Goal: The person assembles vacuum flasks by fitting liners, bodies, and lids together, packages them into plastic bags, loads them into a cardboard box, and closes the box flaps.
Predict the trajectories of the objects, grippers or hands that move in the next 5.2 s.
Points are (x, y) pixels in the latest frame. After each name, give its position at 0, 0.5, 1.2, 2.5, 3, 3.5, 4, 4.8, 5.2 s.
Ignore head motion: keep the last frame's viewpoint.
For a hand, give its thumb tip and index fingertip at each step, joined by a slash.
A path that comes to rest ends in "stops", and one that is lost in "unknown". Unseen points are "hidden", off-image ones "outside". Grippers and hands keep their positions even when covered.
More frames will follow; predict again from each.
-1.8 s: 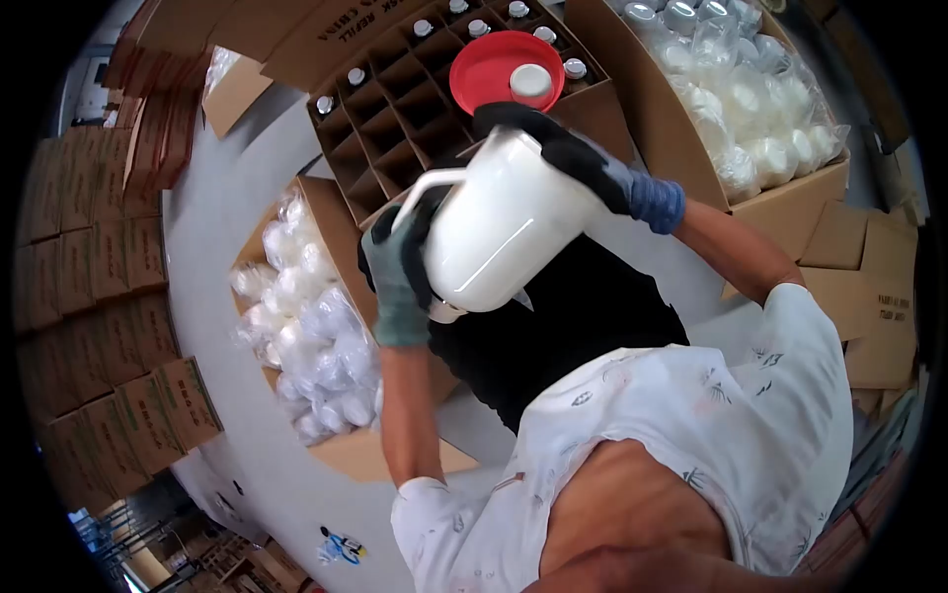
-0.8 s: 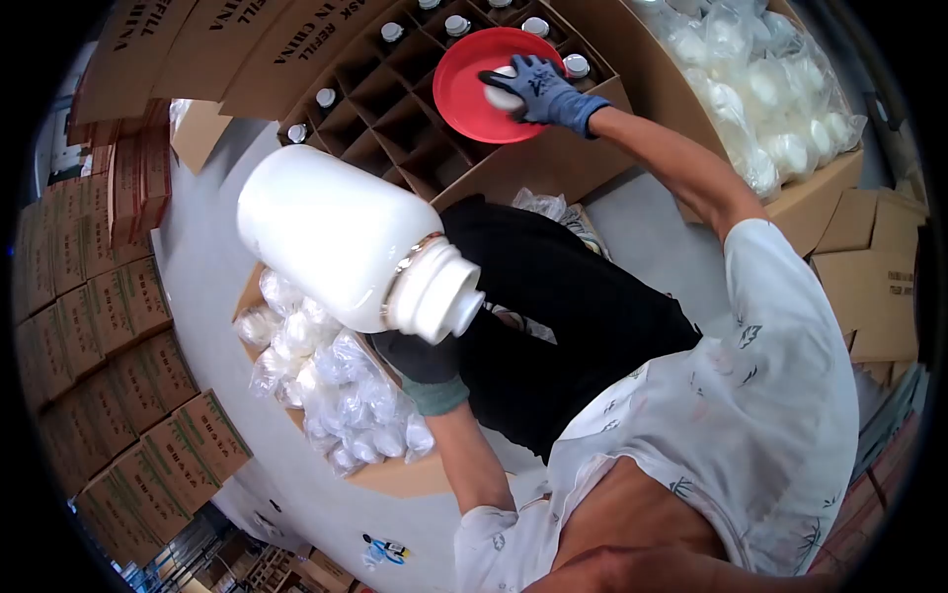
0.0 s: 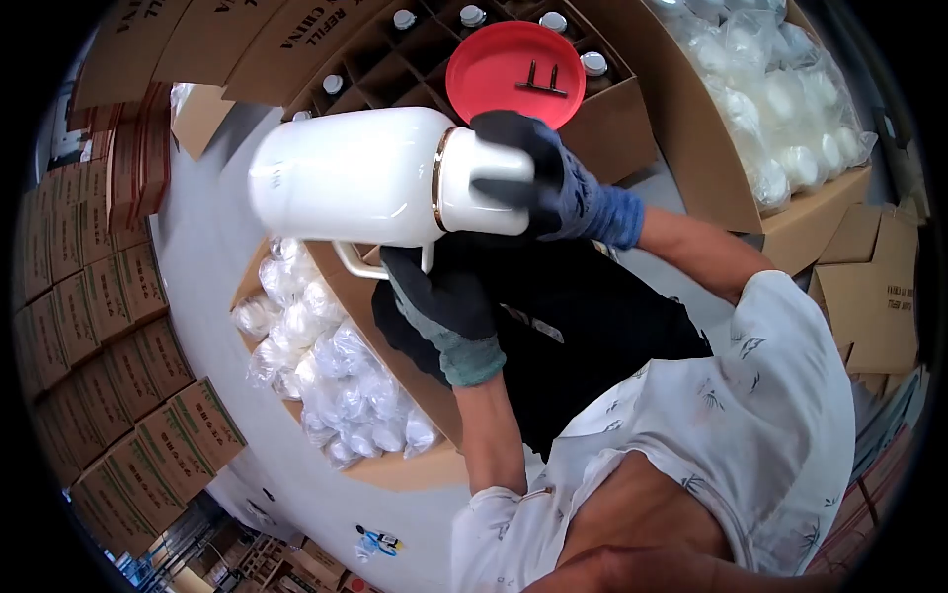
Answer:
white vacuum flask body with handle: (355, 178) (263, 358) (404, 317) (424, 307) (450, 319) (458, 324) (474, 334) (438, 304) (418, 275)
white flask cup lid: (489, 181) (477, 336) hidden hidden hidden hidden hidden hidden hidden
small two-pronged metal wrench: (542, 83) (542, 83) (535, 87) (431, 441) (466, 446) (495, 449) (475, 436) (529, 198) (409, 366)
left hand: (451, 233)/(403, 216) (374, 304)/(340, 292) (295, 362)/(301, 335) (352, 350)/(354, 328) (405, 337)/(404, 313) (378, 369)/(396, 349) (393, 364)/(405, 350) (349, 351)/(329, 332) (320, 319)/(331, 301)
right hand: (487, 217)/(471, 155) (460, 324)/(405, 300) (533, 94)/(519, 75) (473, 361)/(423, 378) (522, 402)/(469, 432) (537, 407)/(470, 428) (502, 395)/(448, 402) (532, 189)/(520, 186) (455, 321)/(376, 360)

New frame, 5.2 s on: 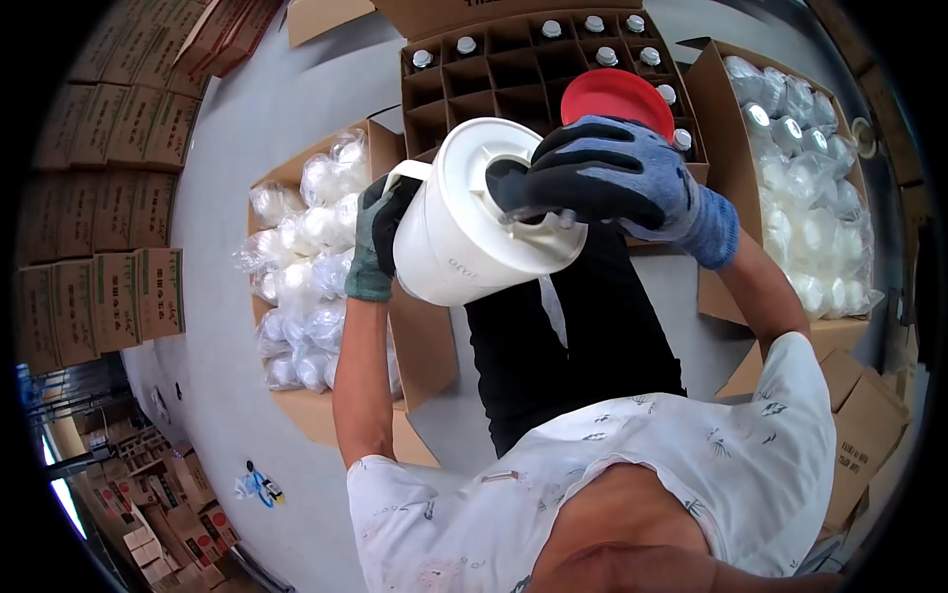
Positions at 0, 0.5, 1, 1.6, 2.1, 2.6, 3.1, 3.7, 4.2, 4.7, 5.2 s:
white vacuum flask body with handle: (474, 222) (488, 238) (516, 321) (592, 326) (592, 326) (592, 326) (592, 326) (592, 326) (592, 326) (330, 301) (288, 222)
white flask cup lid: hidden hidden (429, 234) (553, 266) (553, 266) (553, 266) (553, 266) (553, 266) (553, 266) (374, 244) (259, 219)
small two-pronged metal wrench: (530, 219) (596, 122) (636, 62) (637, 115) (636, 140) stops
clear plastic bag: (270, 200) (270, 200) (270, 200) (270, 200) (268, 201) (257, 146) (437, 88) (548, 202) (556, 347) (334, 299) (281, 218)
left hand: (406, 186)/(423, 179) (426, 215)/(431, 207) (519, 320)/(540, 309) (297, 216)/(284, 206) (282, 198)/(272, 204) (245, 159)/(255, 139) (438, 138)/(401, 94) (468, 328)/(482, 304) (498, 381)/(494, 360) (342, 364)/(343, 340) (285, 200)/(290, 199)
right hand: (581, 206)/(537, 181) (583, 208)/(575, 171) (651, 46)/(639, 56) (578, 115)/(571, 97) (567, 160)/(561, 145) (354, 146)/(340, 110) (460, 1)/(432, 16) (628, 228)/(621, 200) (655, 424)/(643, 409) (360, 259)/(343, 238) (345, 186)/(326, 165)

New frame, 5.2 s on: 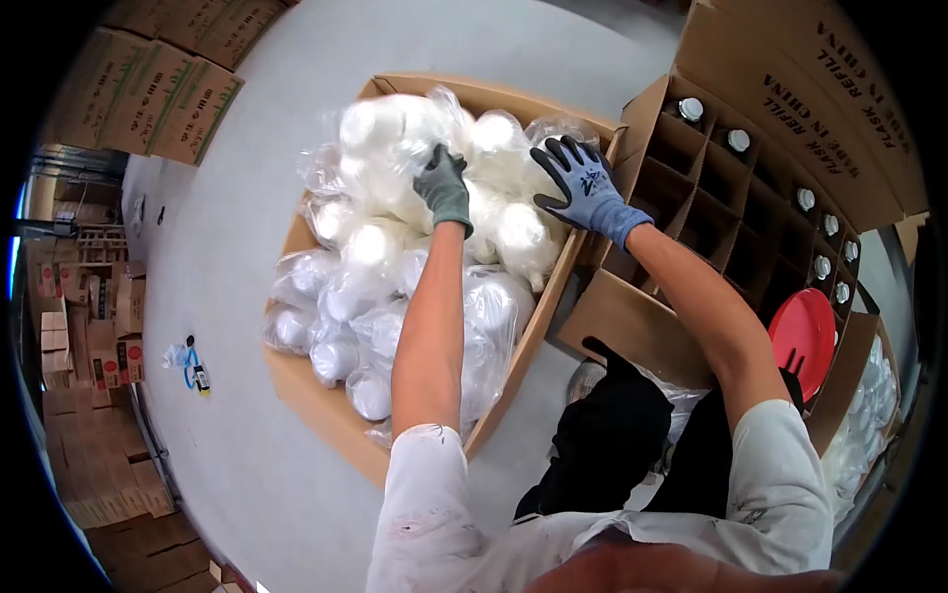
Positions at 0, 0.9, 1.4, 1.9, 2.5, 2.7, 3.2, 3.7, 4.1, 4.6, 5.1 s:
white vacuum flask body with handle: (407, 160) (440, 114) (460, 133) stops
white flask cup lid: (367, 127) (434, 85) (459, 121) stops
clear plastic bag: (400, 148) (438, 103) (458, 131) stops
white vacuum flask body with handle: (407, 130) (407, 130) (407, 130) (390, 134) (377, 107) (382, 49) (677, 541) (682, 394) (736, 534) (665, 538) (670, 506)
white flask cup lid: (391, 110) (391, 110) (391, 110) (391, 110) (315, 88) (307, 5) (735, 591) (807, 373) (797, 380) stops
round white flask base with black plug: hidden hidden hidden hidden (400, 107) (410, 64) (651, 237) (791, 442) (826, 546) (734, 573) (719, 565)
left hand: (436, 143)/(440, 143) (451, 144)/(439, 149) (431, 138)/(422, 148) (428, 90)/(420, 101) (363, 61)/(359, 84) (327, 58)/(332, 55) (707, 495)/(718, 476) (653, 536)/(670, 512) (713, 537)/(729, 514) (718, 536)/(735, 512) (719, 544)/(740, 520)

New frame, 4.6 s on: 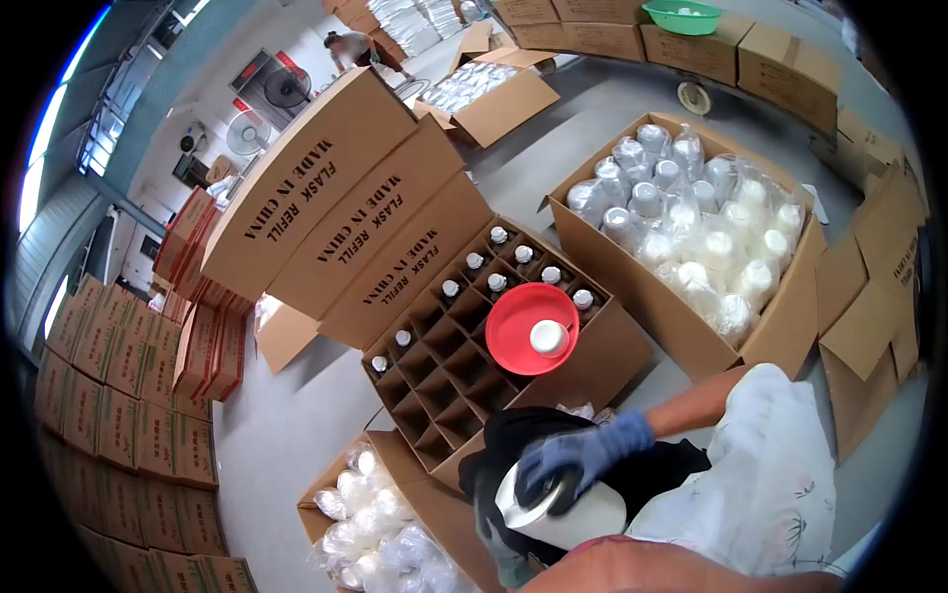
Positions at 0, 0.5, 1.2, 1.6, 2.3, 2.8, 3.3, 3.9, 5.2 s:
white vacuum flask body with handle: (575, 508) (530, 512) (582, 520) (572, 523) (559, 527) (570, 519) (564, 526) (566, 529) (585, 526)
round white flask base with black plug: (533, 492) (518, 501) (554, 493) (554, 490) (532, 486) (536, 478) (531, 493) (523, 493) (599, 470)
left hand: (511, 494)/(502, 477) (522, 493)/(509, 475) (559, 525)/(534, 508) (524, 505)/(511, 482) (518, 505)/(485, 485) (496, 534)/(495, 509) (499, 530)/(503, 510) (494, 513)/(491, 483) (607, 579)/(548, 549)
right hand: (552, 494)/(527, 484) (545, 531)/(515, 517) (527, 483)/(502, 474) (533, 478)/(534, 461) (529, 497)/(500, 471) (566, 449)/(545, 441) (549, 500)/(522, 486) (533, 500)/(509, 473) (621, 508)/(569, 466)

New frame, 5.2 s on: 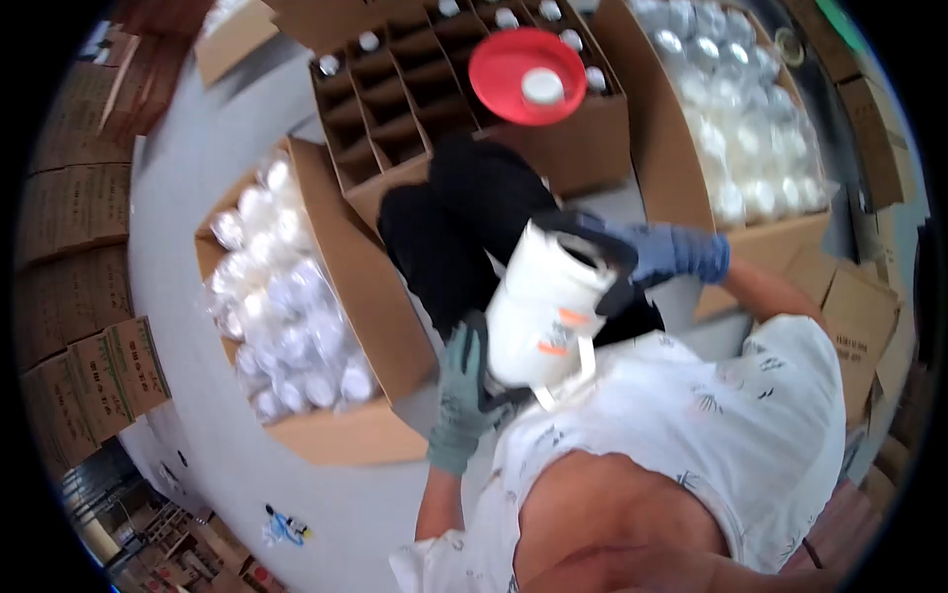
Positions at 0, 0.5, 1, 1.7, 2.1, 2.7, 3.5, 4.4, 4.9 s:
white vacuum flask body with handle: (545, 314) (546, 305) (472, 252) (324, 215) (339, 244) (439, 214) (492, 305) (429, 312) (416, 232)
round white flask base with black plug: (579, 249) (594, 229) (539, 61) (511, 66) stops
silver glass flask liner: (329, 65) (329, 65) (329, 65) (329, 65) (328, 65) (318, 18) (397, 231) (431, 255) (560, 252)
left hand: (530, 397)/(478, 330) (475, 329)/(456, 292) (442, 305)/(435, 273) (363, 244)/(359, 239) (360, 243)/(358, 243) (415, 252)/(407, 232) (364, 236)/(337, 192) (440, 335)/(408, 315) (359, 254)/(346, 215)
right hand: (599, 311)/(550, 224) (614, 298)/(567, 190) (531, 112)/(506, 43) (354, 71)/(345, 50) (325, 75)/(318, 63) (364, 5)/outside (504, 214)/(480, 180) (451, 340)/(361, 219) (552, 301)/(526, 202)

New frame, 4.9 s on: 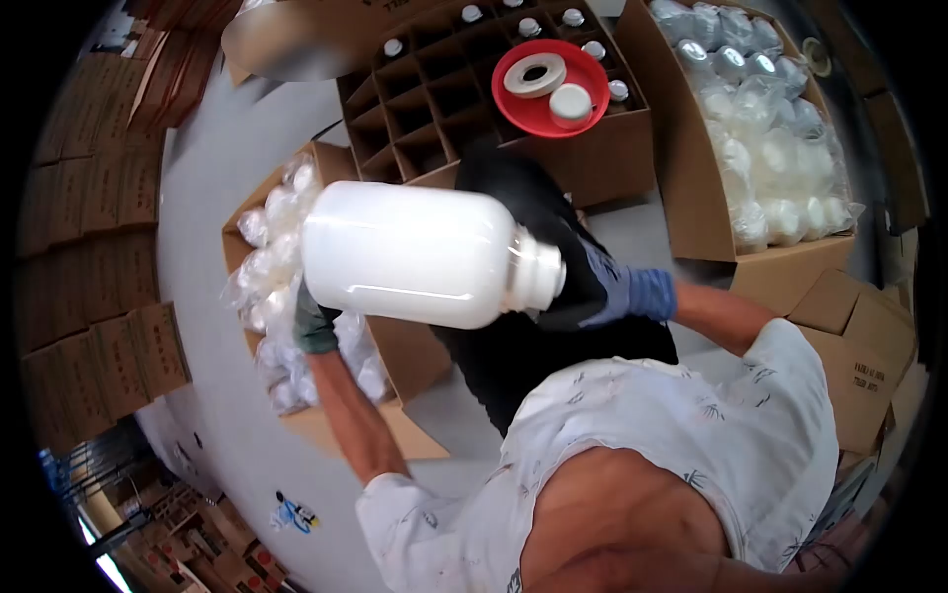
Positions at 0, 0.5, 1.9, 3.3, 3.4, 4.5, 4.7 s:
white vacuum flask body with handle: (415, 255) (498, 270) (505, 314) (567, 332) (579, 330) (572, 258) (559, 275)
round white flask base with black plug: (535, 74) (530, 78) (376, 157) (616, 297) (633, 273) (626, 208) (602, 202)
silver glass flask liner: (557, 277) hidden (488, 277) hidden hidden hidden hidden
left hand: (369, 268)/(359, 229) (473, 265)/(494, 232) (340, 194)/(380, 143) (516, 302)/(516, 282) (511, 310)/(516, 298) (498, 259)/(506, 231) (477, 251)/(479, 230)
right hand: (547, 325)/(522, 228) (528, 90)/(520, 79) (421, 190)/(373, 130) (606, 295)/(574, 239) (620, 252)/(588, 230) (610, 176)/(579, 168) (626, 217)/(565, 153)

